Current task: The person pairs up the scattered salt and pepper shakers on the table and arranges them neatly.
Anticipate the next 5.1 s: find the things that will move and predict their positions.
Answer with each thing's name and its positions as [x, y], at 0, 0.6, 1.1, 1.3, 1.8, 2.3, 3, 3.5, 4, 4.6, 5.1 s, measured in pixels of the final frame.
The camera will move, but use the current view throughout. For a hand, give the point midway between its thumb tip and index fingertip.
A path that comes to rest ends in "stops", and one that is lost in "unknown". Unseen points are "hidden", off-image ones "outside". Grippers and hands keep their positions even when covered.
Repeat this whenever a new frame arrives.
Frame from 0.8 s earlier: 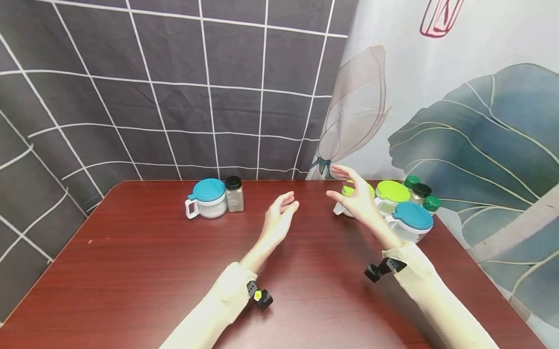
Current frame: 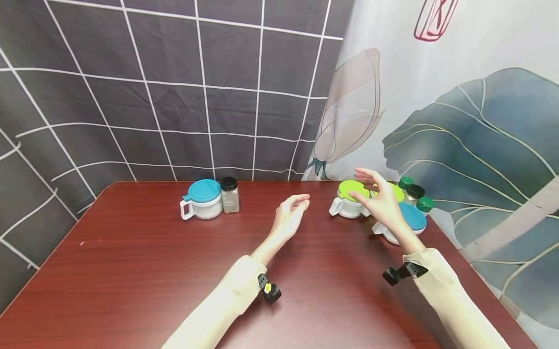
left hand: [313, 199] [319, 197] [326, 196] [329, 195] [334, 195] [340, 192] [343, 193] [346, 196] stops
right hand: [357, 181] [370, 181] [379, 182] [385, 182] [395, 184] [400, 189] [409, 188] [416, 188] [421, 189] [427, 189] [431, 192]

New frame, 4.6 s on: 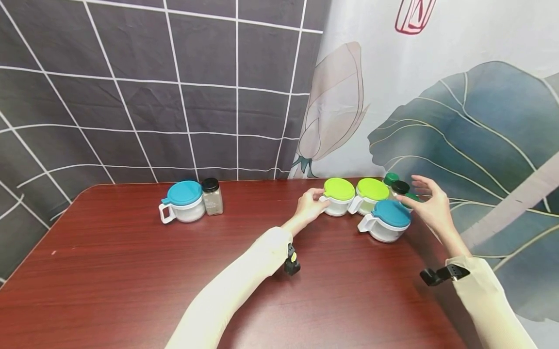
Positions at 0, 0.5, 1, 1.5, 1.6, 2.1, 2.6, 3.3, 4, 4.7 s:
left hand: [331, 197] [330, 199] [329, 198] [327, 198] [327, 197] [323, 198] stops
right hand: [411, 186] [415, 188] [417, 192] [418, 196] [418, 196] [420, 195] [419, 198] [417, 202] [419, 203] [425, 201]

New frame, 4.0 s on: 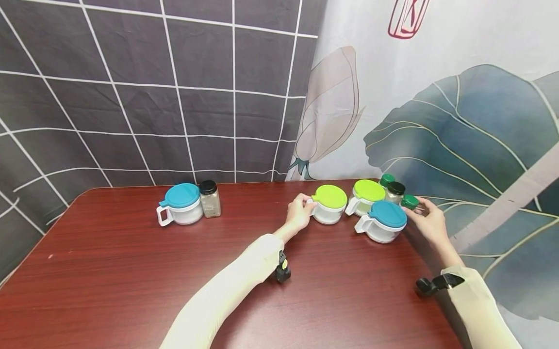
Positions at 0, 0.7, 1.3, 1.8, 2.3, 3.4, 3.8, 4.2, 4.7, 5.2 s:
white seasoning pot with lime-green lid: [329, 204] [329, 206] [328, 204] [322, 206] [318, 203] [307, 201] [300, 202] [295, 204] [288, 205] [281, 205]
small glass shaker with green cap: [408, 206] [412, 208] [416, 206] [417, 202] [415, 198] [394, 191] [384, 191] [372, 194] [358, 196] [347, 198]
left hand: [318, 202] [317, 201] [315, 199] [308, 202] [304, 200] [292, 199] [287, 200] [281, 202] [274, 203] [267, 204]
right hand: [415, 203] [420, 201] [425, 199] [425, 195] [422, 191] [401, 186] [389, 186] [379, 187] [365, 190] [353, 191]

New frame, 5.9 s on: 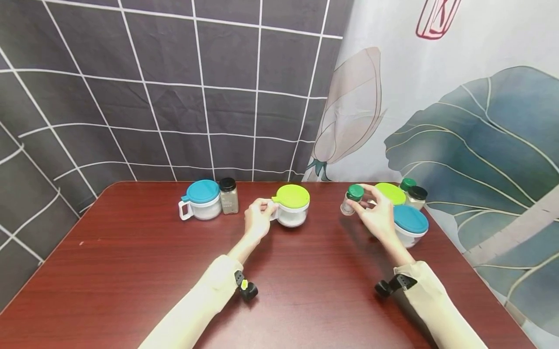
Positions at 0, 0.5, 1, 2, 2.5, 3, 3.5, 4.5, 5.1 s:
white seasoning pot with lime-green lid: [292, 205] [286, 204] [281, 203] [274, 203] [273, 203] [273, 203] [272, 202] [275, 201] [275, 199]
small glass shaker with green cap: [351, 200] [343, 199] [334, 199] [316, 202] [306, 201] [301, 204] [300, 205] [298, 200] [298, 200]
left hand: [278, 204] [273, 204] [268, 203] [261, 204] [260, 203] [259, 204] [259, 203] stops
right hand: [358, 194] [348, 193] [340, 193] [319, 193] [310, 194] [305, 196] stops

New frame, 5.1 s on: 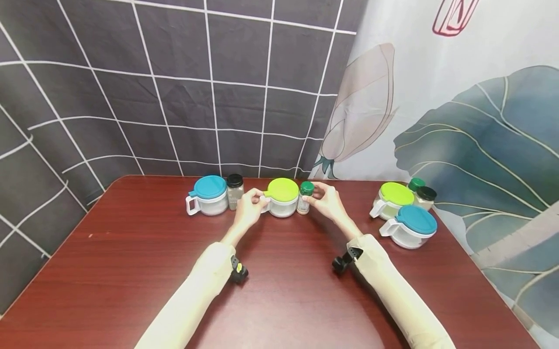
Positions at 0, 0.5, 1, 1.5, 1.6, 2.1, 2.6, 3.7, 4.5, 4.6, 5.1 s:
left hand: [270, 198] [271, 198] [271, 199] [271, 198] [271, 197] [271, 196] [270, 195] [280, 200] [305, 205] [308, 205] [322, 209]
right hand: [309, 192] [311, 191] [311, 191] [314, 191] [313, 191] [316, 192] [319, 192] [328, 197] [342, 198] [344, 199] [358, 203]

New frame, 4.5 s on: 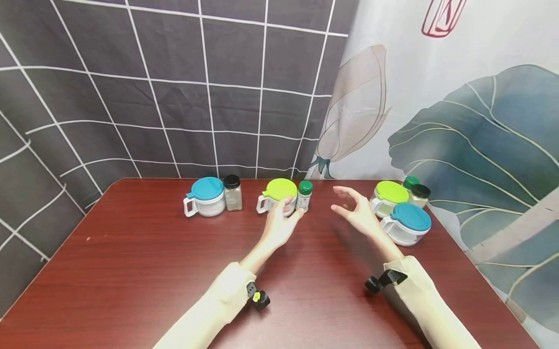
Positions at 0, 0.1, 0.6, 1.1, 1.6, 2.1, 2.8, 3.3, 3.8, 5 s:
left hand: [301, 204] [304, 204] [318, 208] [331, 211] [338, 211] [347, 211] [360, 212] [366, 213] [371, 213] [385, 218]
right hand: [338, 197] [340, 197] [353, 201] [363, 203] [373, 200] [384, 198] [397, 194] [404, 192] [411, 191] [428, 187]

